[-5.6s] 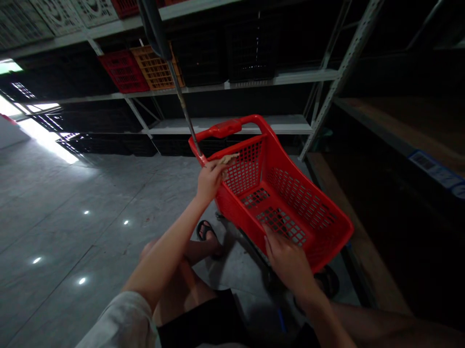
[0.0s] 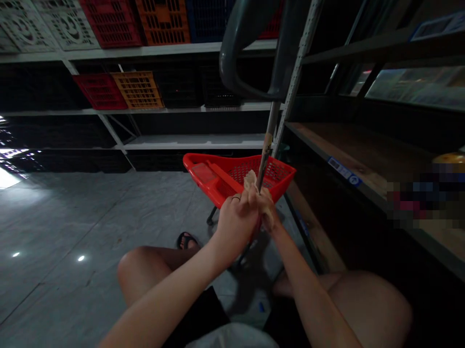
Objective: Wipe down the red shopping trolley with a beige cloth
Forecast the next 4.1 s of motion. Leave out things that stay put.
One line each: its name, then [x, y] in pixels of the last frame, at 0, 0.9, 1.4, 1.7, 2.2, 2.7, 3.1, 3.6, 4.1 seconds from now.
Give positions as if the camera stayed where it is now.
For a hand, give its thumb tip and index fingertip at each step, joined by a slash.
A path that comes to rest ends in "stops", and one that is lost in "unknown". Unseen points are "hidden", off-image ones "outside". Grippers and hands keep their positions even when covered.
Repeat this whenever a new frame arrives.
red shopping trolley: hidden [238, 179] [241, 182] [237, 180] [238, 175] [244, 176] [250, 173] [248, 175] [244, 174]
beige cloth: [251, 182] [243, 185] [240, 187] [269, 197] [264, 178] [217, 171] [216, 184] [252, 178] [237, 200]

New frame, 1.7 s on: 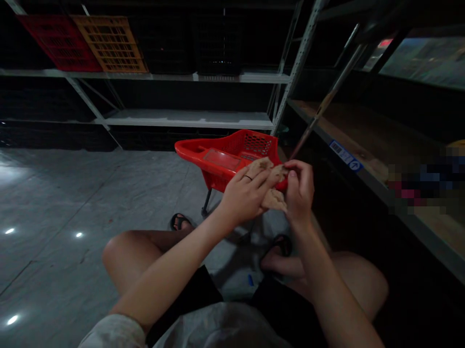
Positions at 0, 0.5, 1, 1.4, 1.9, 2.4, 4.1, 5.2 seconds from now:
red shopping trolley: [232, 162] [233, 156] [240, 158] [248, 155] [245, 157] [241, 156] [234, 163] [216, 165]
beige cloth: [267, 183] [263, 162] [210, 151] [208, 166] [249, 161] [232, 186] hidden [209, 193]
left hand: [269, 197]/[275, 177] [273, 170]/[272, 159] [226, 156]/[223, 149] [224, 172]/[224, 155] [250, 165]/[251, 151] [242, 189]/[254, 177] unknown
right hand: [290, 174]/[282, 172] [277, 167]/[270, 173] [286, 159]/[281, 169] [278, 153]/[276, 162] [284, 154]/[285, 163] [259, 159]/[251, 161] [267, 159]/[264, 171] [229, 173]/[227, 180]

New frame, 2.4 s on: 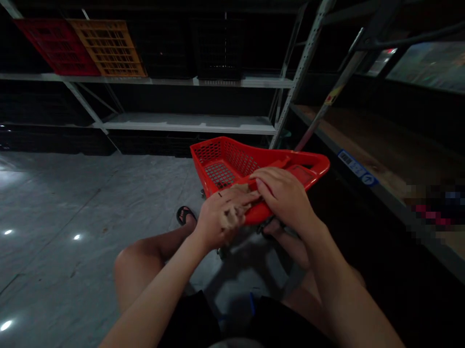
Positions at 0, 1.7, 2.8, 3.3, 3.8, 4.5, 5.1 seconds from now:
red shopping trolley: [243, 174] [235, 180] [215, 185] [216, 183] [217, 181] [229, 173] [239, 167]
beige cloth: [233, 211] hidden [208, 210] [210, 193] [208, 181] [206, 169] [208, 170]
right hand: [263, 179]/[255, 179] [273, 178]/[269, 191] [229, 197]/[227, 203] [231, 198]/[231, 198] [231, 201]/[230, 200] [253, 199]/[249, 192] [253, 170]/[254, 169]

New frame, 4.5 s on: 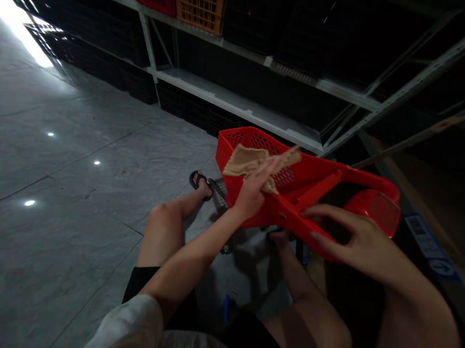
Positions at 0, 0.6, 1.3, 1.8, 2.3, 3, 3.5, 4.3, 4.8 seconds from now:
red shopping trolley: [287, 184] [290, 178] [299, 186] [308, 197] [301, 194] [295, 192] [295, 197] [272, 200] [253, 196]
beige cloth: [254, 163] [249, 163] [243, 171] [273, 204] [344, 246] [339, 233] [352, 227] [379, 214] [343, 210]
left hand: [257, 190]/[275, 167] [261, 172]/[269, 173] [241, 175]/[249, 169] [259, 209]/[279, 194] [273, 194]/[273, 189] [268, 193]/[253, 194] [267, 204]/[257, 201] [248, 210]/[244, 209] [304, 226]/[288, 223]
right hand: [310, 230]/[302, 217] [312, 191]/[308, 190] [335, 201]/[332, 199] [265, 213]/[274, 199] [335, 241]/[347, 240] [322, 230]/[342, 227] unknown

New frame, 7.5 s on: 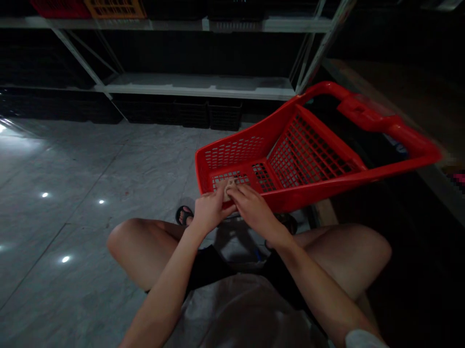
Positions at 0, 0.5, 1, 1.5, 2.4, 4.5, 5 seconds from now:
red shopping trolley: [280, 159] [285, 159] [286, 158] [283, 156] [276, 155] [271, 168] [269, 165]
beige cloth: [230, 189] [207, 192] [237, 201] [259, 219] [243, 213] hidden hidden
left hand: [230, 201]/[225, 183] [212, 202]/[215, 191] [235, 204]/[237, 196] [253, 227]/[252, 219] [248, 218]/[242, 218] unknown
right hand: [237, 196]/[227, 193] [249, 196]/[248, 196] [256, 199]/[251, 200] [267, 195]/[270, 202] [293, 217]/[286, 204] [323, 203]/[311, 193] [326, 202]/[314, 195]

